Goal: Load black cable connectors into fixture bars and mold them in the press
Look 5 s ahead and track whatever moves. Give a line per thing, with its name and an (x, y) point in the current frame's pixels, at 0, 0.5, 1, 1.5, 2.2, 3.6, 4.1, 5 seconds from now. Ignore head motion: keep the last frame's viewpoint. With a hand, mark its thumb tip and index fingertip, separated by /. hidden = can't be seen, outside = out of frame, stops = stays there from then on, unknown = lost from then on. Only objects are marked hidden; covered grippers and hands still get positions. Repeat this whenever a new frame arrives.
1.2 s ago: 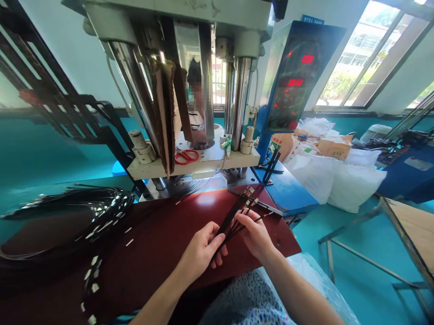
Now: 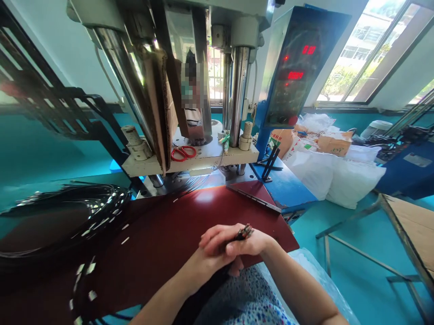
black cable bundle with metal connectors: (231, 253) (228, 238) (226, 259) (213, 246) (217, 254) (220, 242) (219, 242) (212, 251)
dark metal fixture bar: (254, 199) (254, 199) (254, 199) (252, 200) (239, 206) (232, 213) (229, 213) (228, 214)
left hand: (238, 244)/(240, 257) (242, 232)/(240, 240) (246, 228)/(245, 245) (230, 227)/(225, 233) (234, 231)/(234, 241) (235, 230)/(233, 235) (233, 227)/(232, 234) (227, 224)/(224, 230)
right hand: (242, 218)/(229, 207) (227, 214)/(217, 210) (220, 221)/(215, 215) (271, 215)/(267, 212) (244, 218)/(238, 225) (239, 222)/(234, 212) (237, 224)/(231, 213) (237, 226)/(231, 215)

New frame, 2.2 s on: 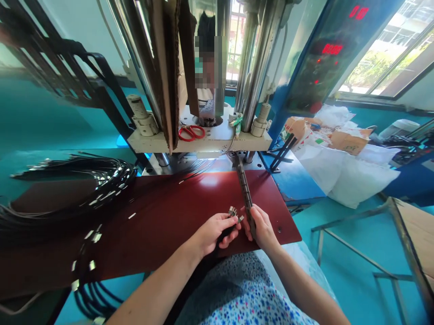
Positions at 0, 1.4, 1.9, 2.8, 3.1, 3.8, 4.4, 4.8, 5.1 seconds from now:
black cable bundle with metal connectors: (220, 237) (223, 226) (223, 226) (215, 233) (219, 232) (212, 234) (213, 235) (209, 235) (210, 237)
dark metal fixture bar: (246, 194) (238, 200) (234, 200) (232, 200) (232, 200) (232, 199) (227, 201) (228, 202) (226, 205)
left hand: (240, 218)/(239, 227) (241, 217)/(238, 221) (239, 214)/(237, 220) (233, 210)/(229, 215) (237, 212)/(232, 214) (226, 202)/(224, 207) (234, 205)/(226, 213) (221, 197)/(218, 204) (226, 200)/(220, 208)
right hand: (251, 206)/(243, 212) (245, 210)/(240, 199) (242, 211)/(237, 200) (243, 213)/(237, 201) (243, 213)/(237, 201) (242, 212)/(237, 201) (239, 213)/(233, 202) stops

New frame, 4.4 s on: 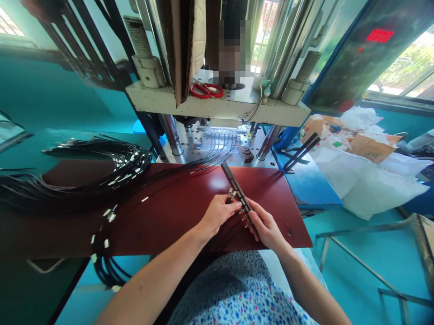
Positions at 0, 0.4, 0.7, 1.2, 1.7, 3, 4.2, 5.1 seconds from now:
left hand: (247, 203)/(237, 209) (233, 193)/(229, 200) (238, 196)/(231, 203) (237, 194)/(229, 202) (234, 196)/(229, 201) (233, 196)/(229, 203) (217, 185)/(217, 193) (227, 189)/(224, 199)

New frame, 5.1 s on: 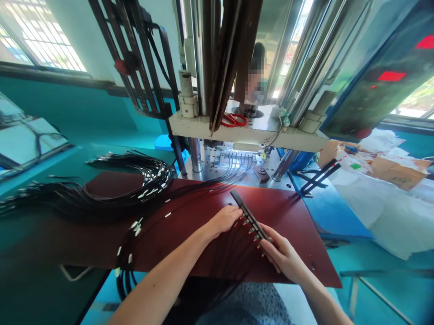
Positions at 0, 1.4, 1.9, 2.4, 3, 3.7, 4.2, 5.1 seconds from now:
black cable bundle with metal connectors: (232, 248) (229, 235) (229, 235) (229, 235) (229, 235) (229, 235) (229, 235) (248, 248)
black cable bundle with metal connectors: (212, 181) (220, 183) (218, 182) (225, 195) (251, 220) (261, 263) (259, 256) (145, 158)
dark metal fixture bar: (239, 155) hidden hidden (244, 157) (249, 171) (255, 190) (276, 204) (278, 211)
left hand: (245, 210)/(242, 221) (230, 184)/(227, 174) (221, 181)/(226, 170) (242, 190)/(238, 179) (267, 211)/(265, 218) (276, 257)/(272, 269) (273, 251)/(271, 262) (153, 126)/(165, 133)

